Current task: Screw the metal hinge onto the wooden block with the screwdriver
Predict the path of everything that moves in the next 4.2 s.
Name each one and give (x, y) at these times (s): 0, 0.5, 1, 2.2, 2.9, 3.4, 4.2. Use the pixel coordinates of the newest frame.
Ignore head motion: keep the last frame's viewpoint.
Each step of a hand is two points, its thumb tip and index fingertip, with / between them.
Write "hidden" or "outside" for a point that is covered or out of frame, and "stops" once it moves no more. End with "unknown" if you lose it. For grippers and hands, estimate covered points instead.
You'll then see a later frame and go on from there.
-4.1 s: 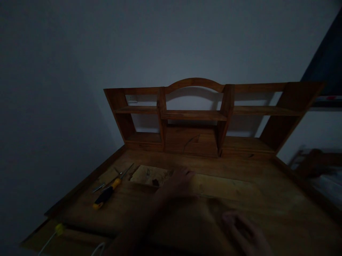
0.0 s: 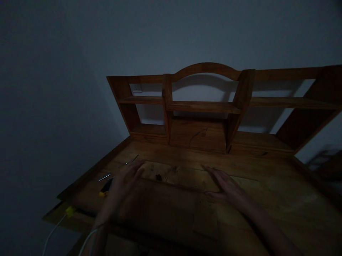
metal hinge: (105, 177) (106, 177) hidden (204, 172) (203, 171) (202, 172) (204, 174)
left hand: (141, 173)/(144, 165) (104, 178)/(102, 175) unknown
right hand: (209, 192)/(207, 166) (209, 192)/(207, 166) (208, 189)/(207, 165) (211, 180)/(207, 180) (210, 180)/(206, 172) (211, 181)/(205, 174) (211, 179)/(207, 175)

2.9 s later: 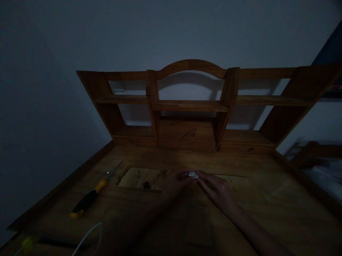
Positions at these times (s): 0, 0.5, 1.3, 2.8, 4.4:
metal hinge: (193, 175) (193, 176) (194, 178) (196, 181) (195, 182)
right hand: (201, 183)/(197, 174) (202, 183)/(196, 176) (203, 182)/(198, 177) (200, 182)/(201, 184) (199, 181)/(199, 181)

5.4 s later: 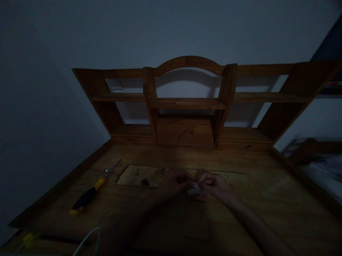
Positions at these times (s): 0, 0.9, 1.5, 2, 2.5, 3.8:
left hand: (194, 182)/(193, 181) (193, 186)/(191, 186) (192, 185)/(191, 183) (186, 173)/(189, 176) (187, 173)/(189, 175) (117, 159)/(115, 159)
right hand: (198, 184)/(200, 186) (195, 190)/(196, 188) (196, 194)/(193, 193) (196, 193)/(195, 195) stops

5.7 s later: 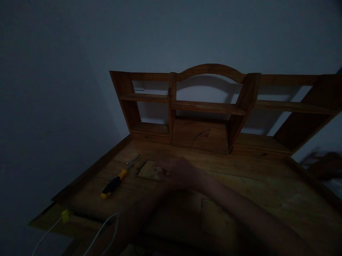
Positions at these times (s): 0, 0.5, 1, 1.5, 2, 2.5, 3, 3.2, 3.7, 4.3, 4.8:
yellow and black screwdriver: (119, 178) (119, 178) (199, 135) (222, 156) (219, 160) (219, 160) (218, 160) (217, 159) (219, 159) (211, 159) (210, 160)

